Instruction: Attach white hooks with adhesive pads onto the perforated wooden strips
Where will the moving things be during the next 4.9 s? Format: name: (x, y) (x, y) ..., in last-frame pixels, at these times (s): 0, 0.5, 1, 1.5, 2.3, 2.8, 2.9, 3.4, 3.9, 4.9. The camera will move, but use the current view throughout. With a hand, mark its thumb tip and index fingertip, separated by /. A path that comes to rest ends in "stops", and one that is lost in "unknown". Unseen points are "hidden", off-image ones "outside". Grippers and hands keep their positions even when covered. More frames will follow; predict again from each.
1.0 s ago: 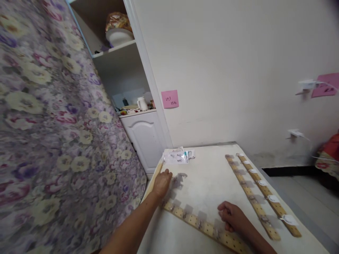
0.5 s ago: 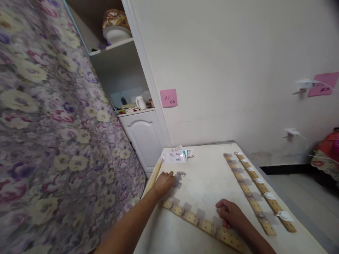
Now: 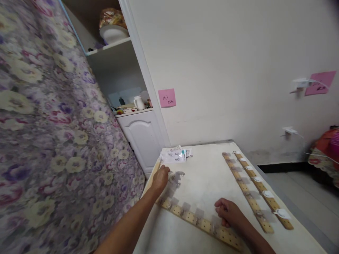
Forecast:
clear adhesive hook: hidden (184, 171) (211, 183) (214, 190) (185, 214) (201, 218) (206, 219) (234, 226) (238, 235) (237, 236)
clear adhesive hook: hidden hidden (213, 196) (216, 201) (179, 192) stops
right hand: (217, 210)/(217, 208) (216, 207)/(215, 206) (214, 195)/(213, 196) (217, 197)/(219, 203) (201, 189)/(199, 187) (210, 212)/(209, 213) (210, 214)/(210, 214) (229, 214)/(234, 219) (234, 224)/(239, 228) (234, 227)/(240, 229)

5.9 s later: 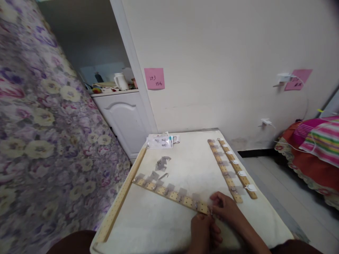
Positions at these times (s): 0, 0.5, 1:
left hand: (212, 213)/(213, 219) (213, 217)/(215, 221) (211, 221)/(211, 221)

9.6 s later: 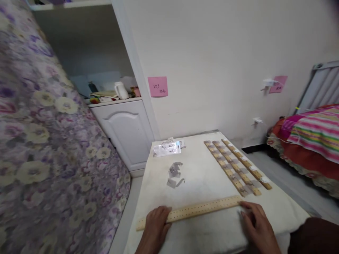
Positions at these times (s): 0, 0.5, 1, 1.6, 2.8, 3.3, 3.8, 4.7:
plain perforated wooden strip: (195, 210) (195, 211) (196, 212) (193, 210) (197, 213) (192, 216) (186, 222) (186, 222)
clear adhesive hook: (172, 183) (172, 183) (172, 183) (172, 183) (172, 183) (172, 183) (166, 187) (156, 220)
left hand: (168, 224)/(171, 211) (148, 228)/(148, 215) (149, 232)/(150, 220) (150, 229)/(150, 219) (146, 235)/(150, 222) (132, 231)/(134, 226) (130, 227)/(131, 224) (145, 224)/(147, 236)
right hand: (243, 213)/(242, 204) (244, 212)/(243, 205) (243, 213)/(241, 206) (241, 211)/(239, 207) (243, 216)/(242, 207) (188, 186)/(188, 188) (172, 186)/(171, 188) (164, 218)/(159, 219)

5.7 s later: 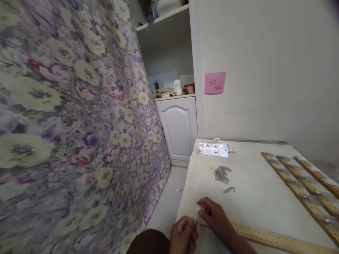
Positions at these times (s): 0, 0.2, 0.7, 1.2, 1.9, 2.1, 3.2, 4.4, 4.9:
plain perforated wooden strip: (257, 235) (257, 235) (257, 235) (257, 235) (257, 235) (257, 235) (257, 235) (262, 226) (259, 224)
clear adhesive hook: (197, 215) (193, 213) (191, 214) (191, 214) (191, 214) (191, 214) (191, 212) (195, 196) (195, 196)
left hand: (194, 217)/(195, 232) (192, 219)/(192, 232) (189, 219)/(191, 229) (189, 218)/(191, 231) (188, 219)/(191, 231) (188, 220)/(191, 230) (188, 217)/(188, 227) (196, 215)/(195, 222) unknown
right hand: (201, 212)/(198, 206) (198, 210)/(194, 206) (195, 208)/(192, 205) (195, 206)/(192, 205) (193, 211)/(192, 205) (193, 212)/(192, 205) (193, 210)/(192, 203) (244, 226)/(239, 218) (236, 187)/(230, 184)

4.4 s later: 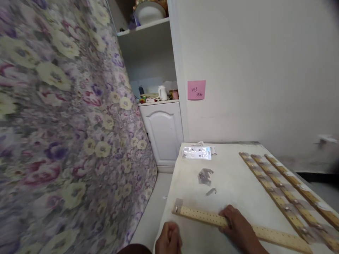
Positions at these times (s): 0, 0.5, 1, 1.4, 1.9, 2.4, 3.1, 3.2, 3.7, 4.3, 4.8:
clear adhesive hook: (211, 191) (211, 190) (200, 203) (192, 224) (193, 225) (194, 219) (193, 208) stops
right hand: (225, 230)/(221, 222) (218, 190)/(213, 187) (207, 209)/(206, 207) (200, 221)/(197, 222) (196, 224)/(196, 225) (196, 214)/(196, 213) (196, 204)/(193, 203) stops

